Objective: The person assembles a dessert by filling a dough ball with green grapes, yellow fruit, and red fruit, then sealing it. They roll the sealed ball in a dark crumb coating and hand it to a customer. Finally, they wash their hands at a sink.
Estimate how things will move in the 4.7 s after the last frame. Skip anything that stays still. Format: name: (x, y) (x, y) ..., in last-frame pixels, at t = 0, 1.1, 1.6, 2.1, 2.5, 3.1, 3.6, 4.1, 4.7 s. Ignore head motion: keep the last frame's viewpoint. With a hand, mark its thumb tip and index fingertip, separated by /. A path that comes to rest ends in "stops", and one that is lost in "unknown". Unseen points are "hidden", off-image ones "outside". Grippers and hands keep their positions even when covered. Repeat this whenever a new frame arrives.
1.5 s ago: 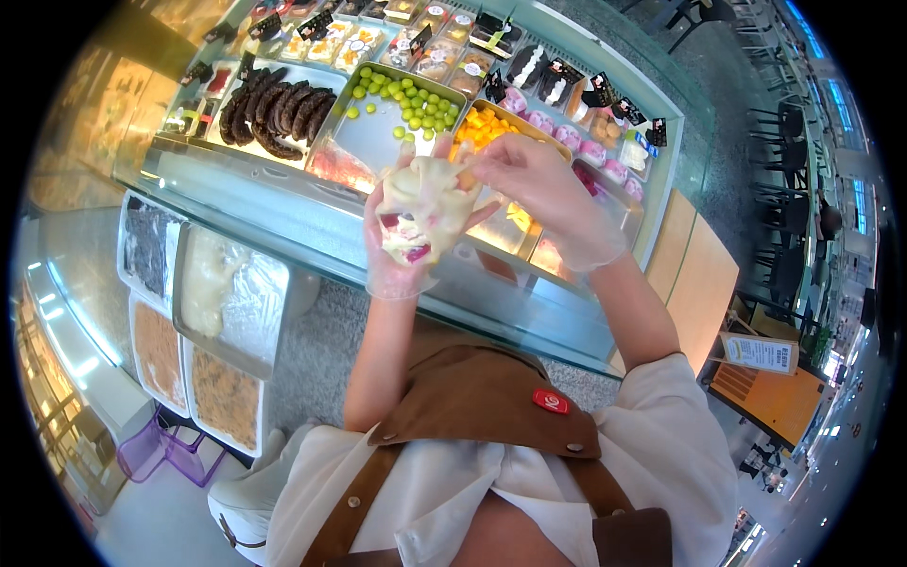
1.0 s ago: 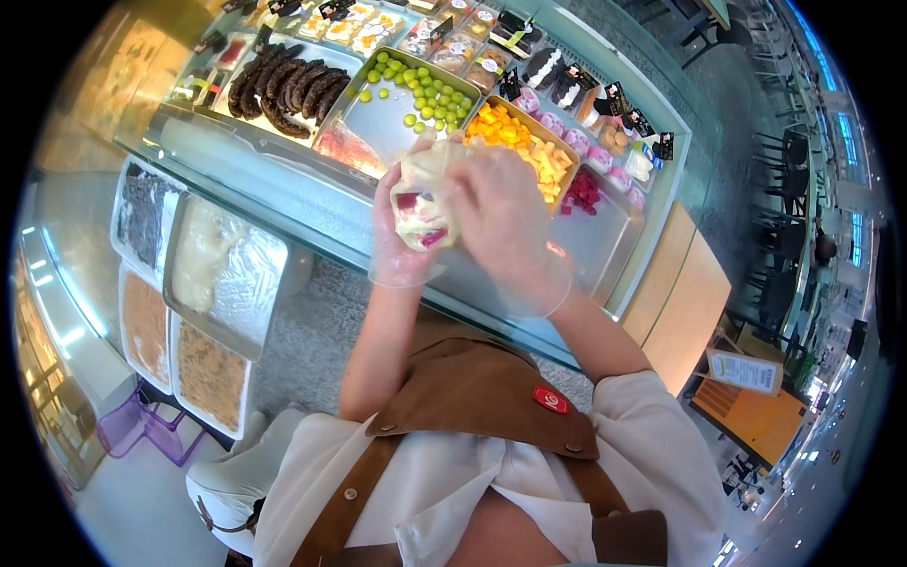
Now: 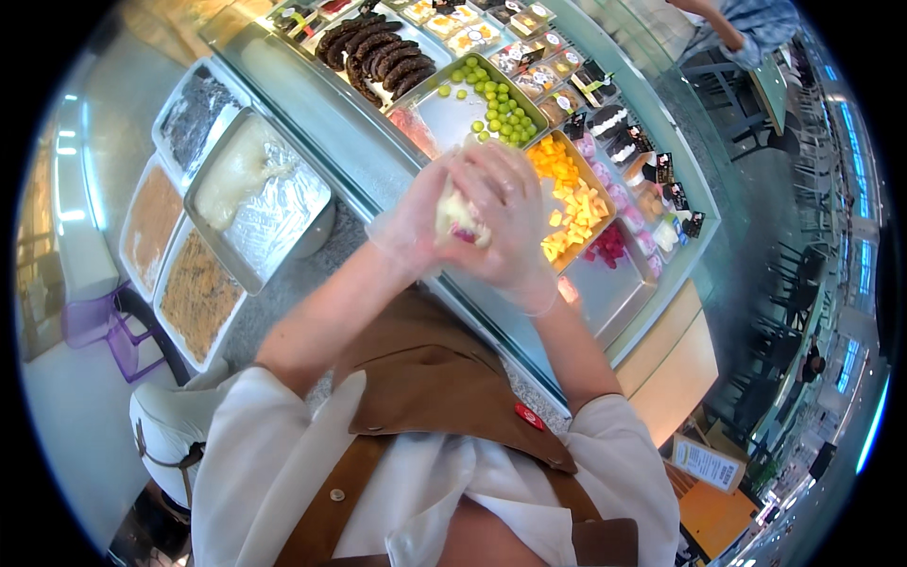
filled dough ball: (462, 207) (490, 221) (435, 268) (412, 260) (393, 252) (413, 263) (395, 252) (394, 265) (339, 281)
left hand: (463, 155)/(486, 155) (442, 207)/(478, 174) (392, 233)/(437, 211) (381, 232)/(418, 210) (366, 222)/(405, 201) (387, 227)/(422, 210) (356, 226)/(397, 205) (362, 230)/(399, 209) (306, 256)/(338, 222)
right hand: (428, 249)/(453, 169) (587, 228)/(545, 185) (433, 218)/(435, 208) (428, 192)/(434, 186) (416, 299)/(406, 269) (384, 194)/(393, 186) (437, 247)/(426, 219) (428, 211)/(431, 201) (373, 274)/(358, 248)

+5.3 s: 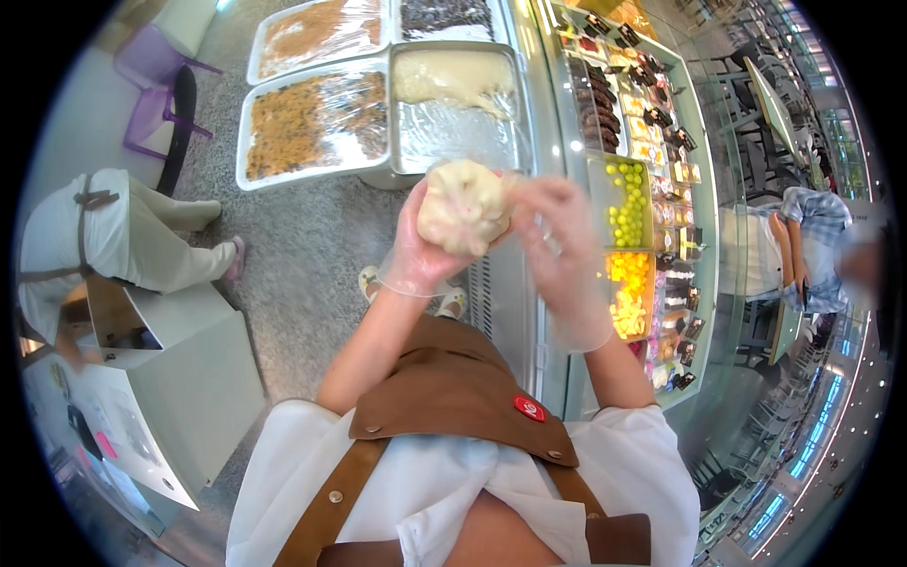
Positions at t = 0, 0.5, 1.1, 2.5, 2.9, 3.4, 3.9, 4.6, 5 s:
filled dough ball: (463, 207) (200, 188) (144, 115) outside outside outside outside outside outside
clear plastic wrap sheet: (446, 18) (446, 18) (446, 18) (446, 18) (446, 18) (450, 16) (443, 67) (444, 65) (452, 82)
left hand: (432, 174)/(479, 163) (196, 173)/(218, 145) (92, 119)/(110, 111) unknown
right hand: (509, 222)/(506, 191) (205, 207)/(184, 174) (148, 90)/(142, 97) outside outside outside (449, 49)/(447, 52) (441, 38)/(440, 59) (462, 66)/(461, 75)

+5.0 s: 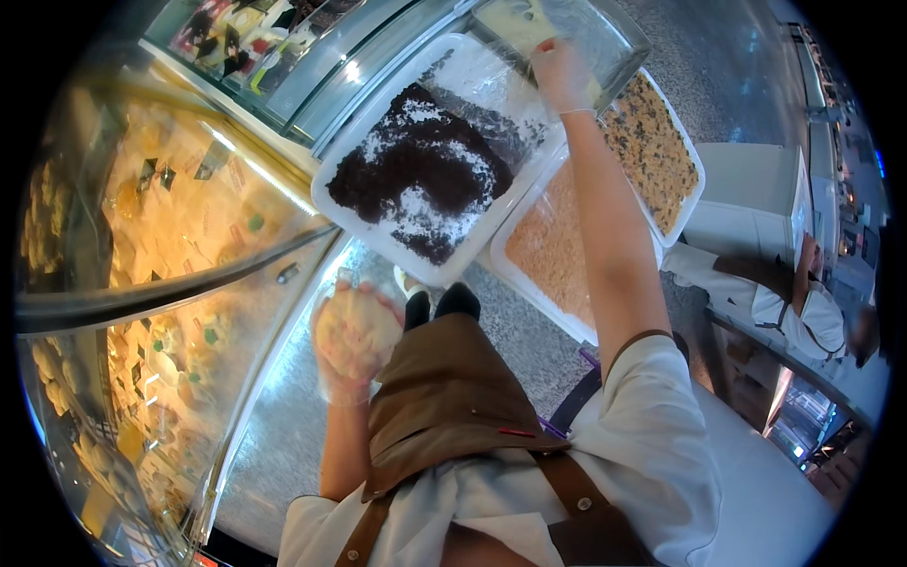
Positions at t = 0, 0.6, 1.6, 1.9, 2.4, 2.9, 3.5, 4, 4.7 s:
filled dough ball: (356, 332) (369, 317) (367, 320) (380, 290) (382, 233) (413, 192) (425, 187) (453, 173) (415, 195)
left hand: (324, 299)/(340, 287) (334, 286)/(352, 272) (334, 283)/(347, 275) (345, 259)/(359, 246) (353, 205)/(365, 181) (383, 172)/(402, 158) (390, 169)/(416, 154) (387, 157)/(402, 145) (383, 180)/(405, 151)
right hand: (536, 49)/(542, 47) (514, 165)/(526, 154) (386, 177)/(385, 166) (421, 129)/(418, 105) (404, 179)/(401, 156) (419, 167)/(420, 153) (446, 153)/(431, 138) (482, 135)/(443, 138) (462, 160)/(466, 133)

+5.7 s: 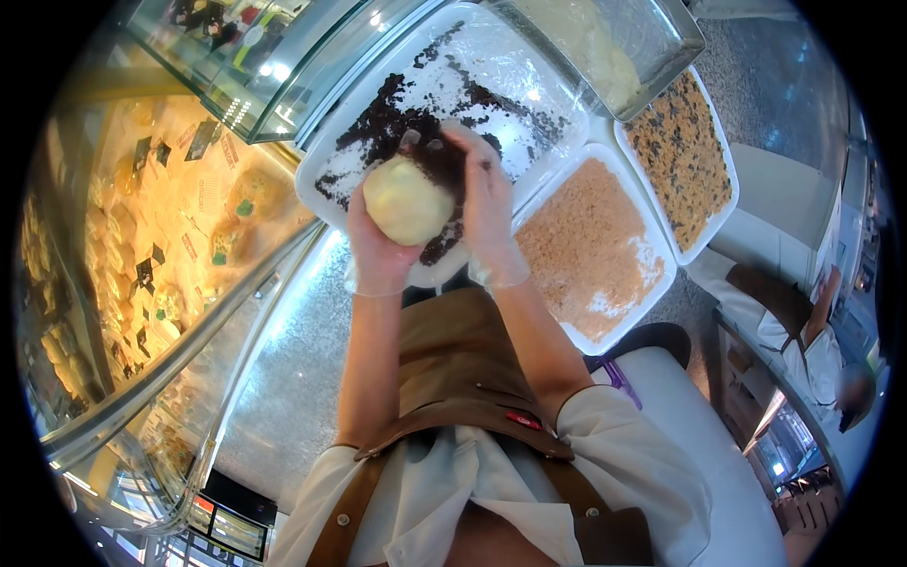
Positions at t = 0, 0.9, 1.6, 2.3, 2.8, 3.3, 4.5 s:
filled dough ball: (408, 200) (436, 179) (379, 197) (417, 191) (384, 188) (425, 186) (400, 182)
left hand: (367, 175)/(398, 154) (356, 165)/(398, 127) (338, 175)/(369, 149) (371, 162)/(408, 143) (345, 173)/(374, 147) (361, 167)/(399, 139) (347, 178)/(375, 149)
right hand: (458, 156)/(453, 132) (468, 133)/(438, 135) (423, 163)/(414, 137) (443, 142)/(423, 136) (428, 161)/(422, 136) (471, 141)/(432, 136) (457, 151)/(425, 140)

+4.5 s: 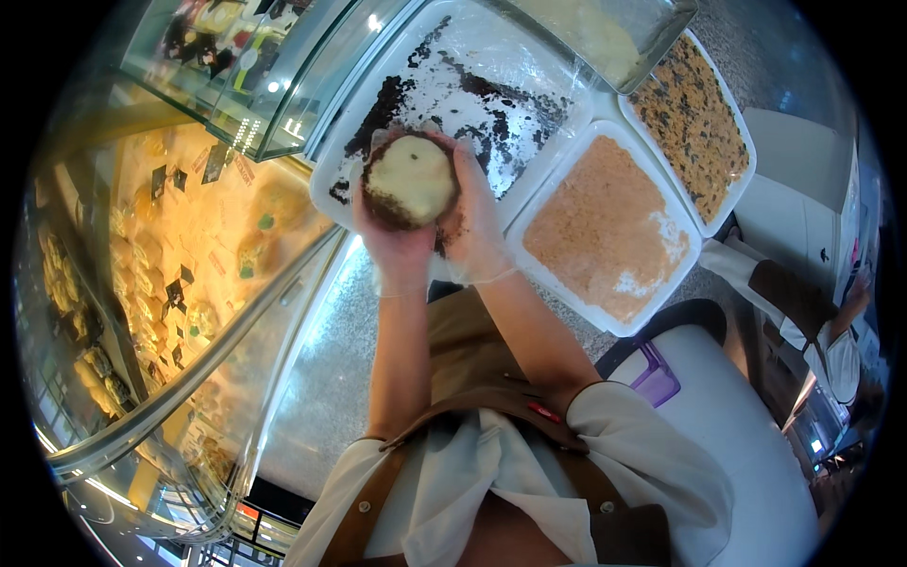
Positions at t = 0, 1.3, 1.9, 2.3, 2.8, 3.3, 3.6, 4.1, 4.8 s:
filled dough ball: (411, 180) (427, 190) (394, 245) (381, 239) (392, 213) (424, 188) (423, 190) (397, 203) (411, 200)
left hand: (359, 182)/(383, 150) (353, 185)/(385, 142) (360, 229)/(378, 204) (347, 225)/(363, 197) (356, 196)/(378, 170) (395, 167)/(418, 148) (396, 164)/(413, 150) (364, 186)/(391, 163) (381, 171)/(396, 154)
right hand: (463, 143)/(430, 136) (473, 149)/(439, 145) (388, 134)/(373, 123) (431, 192)/(413, 146) (427, 158)/(425, 144) (432, 165)/(425, 135) (414, 180)/(410, 144) (463, 154)/(470, 121) (417, 203)/(395, 177)

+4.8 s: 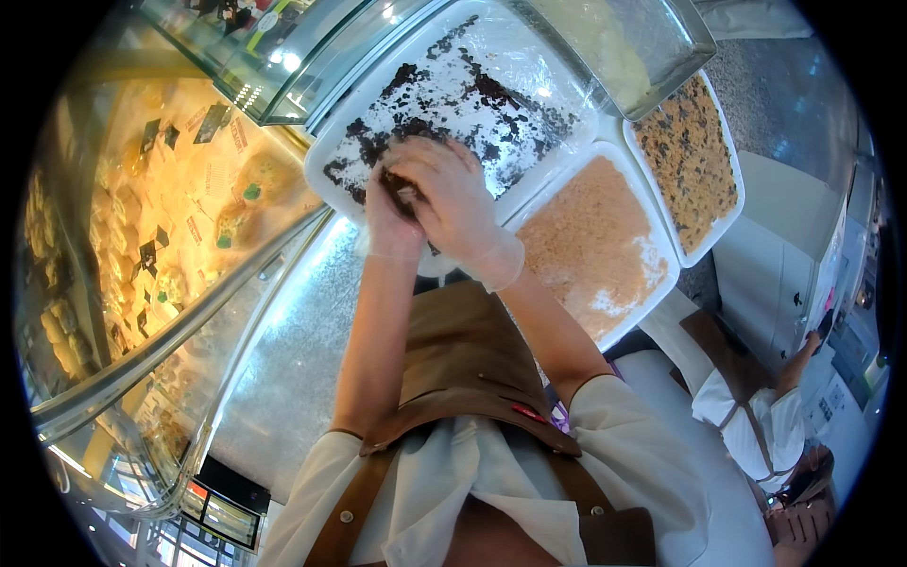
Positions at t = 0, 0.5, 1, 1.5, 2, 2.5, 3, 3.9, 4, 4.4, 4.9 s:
filled dough ball: (407, 190) (418, 183) (411, 211) (391, 224) (434, 208) (441, 183) (422, 195) (401, 180) (389, 183) (402, 185) (411, 192)
left hand: (380, 157)/(398, 142) (395, 155)/(419, 141) (383, 185)/(406, 170) (362, 198)/(387, 184) (411, 174)/(433, 169) (395, 159)/(434, 161) unknown
right hand: (414, 193)/(397, 164) (418, 151)/(414, 130) (429, 120)/(420, 97) (429, 168)/(415, 157) (440, 167)/(414, 164) (447, 160)/(450, 139) (413, 180)/(426, 158) (425, 150)/(432, 140) (419, 146)/(428, 133) (413, 153)/(420, 140) (408, 169)/(417, 150)

